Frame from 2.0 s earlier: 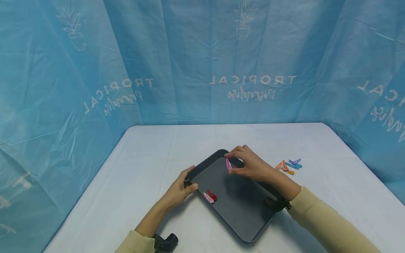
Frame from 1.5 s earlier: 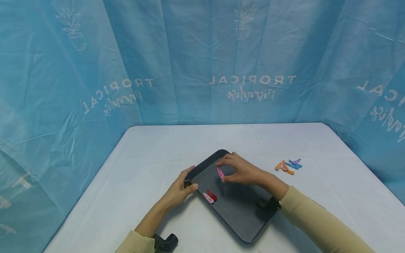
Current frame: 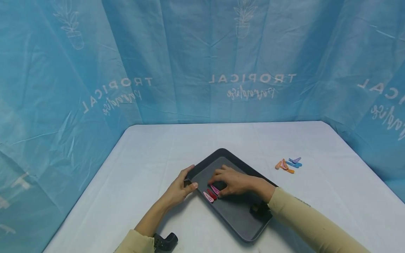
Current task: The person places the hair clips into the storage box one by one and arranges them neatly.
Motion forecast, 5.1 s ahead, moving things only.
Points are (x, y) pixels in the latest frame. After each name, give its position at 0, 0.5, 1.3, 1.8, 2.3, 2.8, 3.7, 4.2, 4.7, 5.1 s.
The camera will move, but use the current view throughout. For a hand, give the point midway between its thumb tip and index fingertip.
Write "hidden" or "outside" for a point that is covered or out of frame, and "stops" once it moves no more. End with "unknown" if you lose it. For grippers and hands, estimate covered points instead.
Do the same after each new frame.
right hand: (208, 190) (208, 191) (210, 186) (217, 171) (234, 157) (253, 150) (272, 158) (273, 161) stops

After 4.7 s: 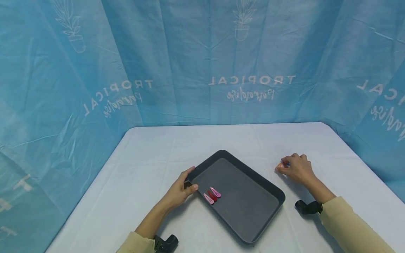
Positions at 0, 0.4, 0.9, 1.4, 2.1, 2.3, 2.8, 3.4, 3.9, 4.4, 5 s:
orange hair clip: (278, 167) (278, 167) (278, 166) (276, 160) (265, 154) (260, 153) (243, 155) (227, 170) (221, 179) (219, 186) (219, 189)
right hand: (275, 164) (274, 165) (274, 165) (271, 160) (259, 154) (254, 153) (238, 155) (222, 170) (215, 179) (213, 185) (213, 189)

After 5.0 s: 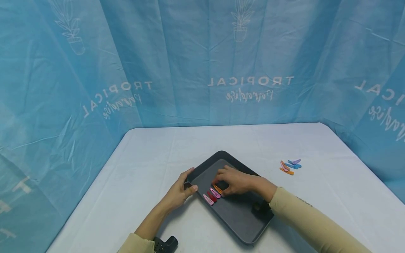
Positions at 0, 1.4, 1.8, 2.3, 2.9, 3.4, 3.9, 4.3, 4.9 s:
right hand: (212, 190) (213, 187) (218, 175) (236, 158) (261, 149) (281, 151) (287, 156) (290, 159) (293, 162)

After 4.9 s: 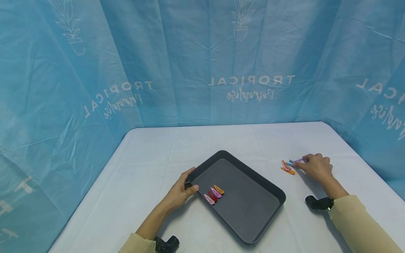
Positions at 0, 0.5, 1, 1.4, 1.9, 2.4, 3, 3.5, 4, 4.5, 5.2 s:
purple hair clip: (298, 161) (298, 160) (298, 160) (295, 158) (286, 152) (272, 150) (256, 150) (243, 157) (231, 167) (224, 175) (222, 183)
right hand: (294, 162) (293, 161) (293, 161) (290, 158) (280, 154) (267, 150) (251, 151) (237, 157) (226, 166) (219, 174) (216, 183)

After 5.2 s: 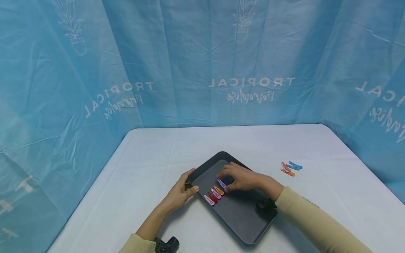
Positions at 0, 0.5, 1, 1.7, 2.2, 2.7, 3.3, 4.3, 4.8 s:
right hand: (216, 184) (216, 186) (216, 188) (216, 187) (220, 178) (229, 165) (246, 154) (271, 157) (277, 162)

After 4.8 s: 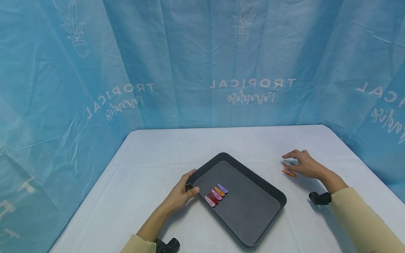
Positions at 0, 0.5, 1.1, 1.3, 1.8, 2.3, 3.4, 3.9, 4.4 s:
orange hair clip: (286, 167) (286, 167) (286, 167) (286, 167) (286, 167) (286, 163) (261, 157) (247, 162) (236, 172)
right hand: (278, 163) (281, 165) (281, 166) (280, 167) (281, 166) (279, 162) (254, 157) (241, 162) (229, 172)

